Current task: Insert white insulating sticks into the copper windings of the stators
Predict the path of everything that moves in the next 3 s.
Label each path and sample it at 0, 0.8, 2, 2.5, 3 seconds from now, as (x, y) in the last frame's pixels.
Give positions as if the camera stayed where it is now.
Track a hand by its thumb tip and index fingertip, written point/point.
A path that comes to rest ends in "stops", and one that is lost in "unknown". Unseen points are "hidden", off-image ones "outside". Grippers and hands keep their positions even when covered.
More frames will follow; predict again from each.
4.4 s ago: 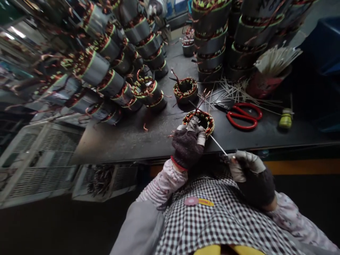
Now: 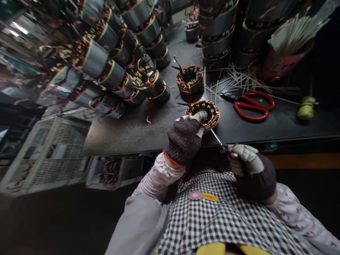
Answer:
white insulating stick: (216, 137) (211, 132) (208, 126) (216, 133) (229, 130)
left hand: (198, 125)/(201, 115) (200, 125)/(205, 113) (205, 125)/(209, 119) (206, 124)/(208, 113) (216, 130)/(212, 118)
right hand: (228, 160)/(225, 152) (213, 135)/(215, 135) (213, 124)/(208, 126) (220, 135)/(220, 139) (257, 90)/(250, 88)

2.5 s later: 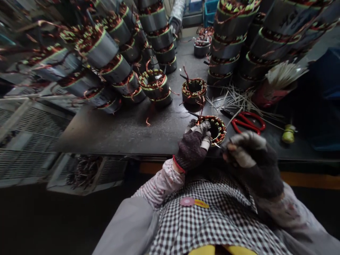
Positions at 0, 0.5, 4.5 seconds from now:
copper-wound stator: (211, 131) (209, 129) (196, 77)
white insulating stick: (216, 145) (229, 144) hidden
left hand: (208, 135)/(210, 125) (216, 142)/(213, 130) unknown
right hand: (225, 148)/(223, 152) (257, 113)/(250, 109) (231, 132)/(227, 123)

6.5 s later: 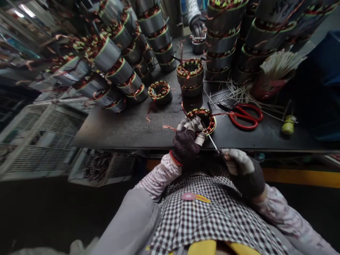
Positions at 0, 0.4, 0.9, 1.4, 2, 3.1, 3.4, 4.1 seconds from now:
left hand: (202, 132)/(202, 125) (208, 131)/(207, 131) (209, 133)/(209, 130) (209, 136)/(210, 134) (193, 138)/(200, 134) (207, 131)/(210, 128) (203, 128)/(206, 123) (208, 129)/(210, 128)

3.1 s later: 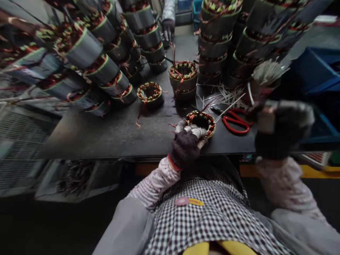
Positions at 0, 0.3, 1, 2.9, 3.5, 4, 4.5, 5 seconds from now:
white insulating stick: hidden hidden hidden hidden (232, 127) (223, 155) (215, 148) (208, 142)
left hand: (203, 139)/(205, 135) (198, 135)/(201, 129) (203, 137)/(206, 135) (210, 134)/(207, 134) (197, 133)/(201, 134) (199, 134)/(204, 126) (196, 129)/(198, 123) (196, 132)/(199, 122)

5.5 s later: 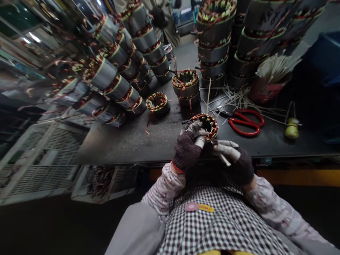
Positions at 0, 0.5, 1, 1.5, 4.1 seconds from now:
copper-wound stator: (204, 127) (203, 127) (201, 127) (201, 130) (189, 113)
red-handled scissors: (243, 121) (243, 121) (243, 121) (243, 121) (232, 120)
left hand: (201, 135)/(206, 130) (206, 138)/(207, 133) (208, 136)/(206, 124) (213, 145)/(213, 141) (194, 118)/(193, 118)
right hand: (215, 149)/(211, 146) (209, 139)/(210, 141) (210, 137)/(208, 138) (206, 114)/(210, 116) (232, 119)/(232, 115)

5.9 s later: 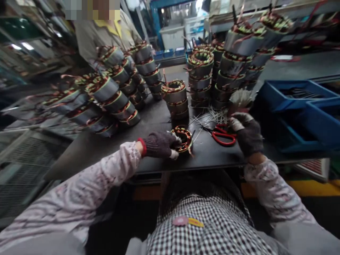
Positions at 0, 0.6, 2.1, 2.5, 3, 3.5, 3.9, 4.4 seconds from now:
copper-wound stator: (181, 140) (184, 139) (181, 138) (181, 138) (185, 141) (189, 142) (188, 142) (188, 147)
left hand: (176, 152)/(178, 146) (185, 150)/(184, 141) (188, 148)/(190, 145) (189, 147)/(191, 146) (191, 152)/(191, 149) (183, 154)/(182, 147) (179, 150)/(187, 157) (189, 159)/(192, 158)
right hand: (227, 118)/(228, 118) (244, 126)/(243, 125) (188, 147)/(184, 146) (189, 147)/(185, 147) (193, 152)/(195, 154) (198, 148)/(206, 134) (189, 146)/(183, 130) (229, 102)/(234, 98)

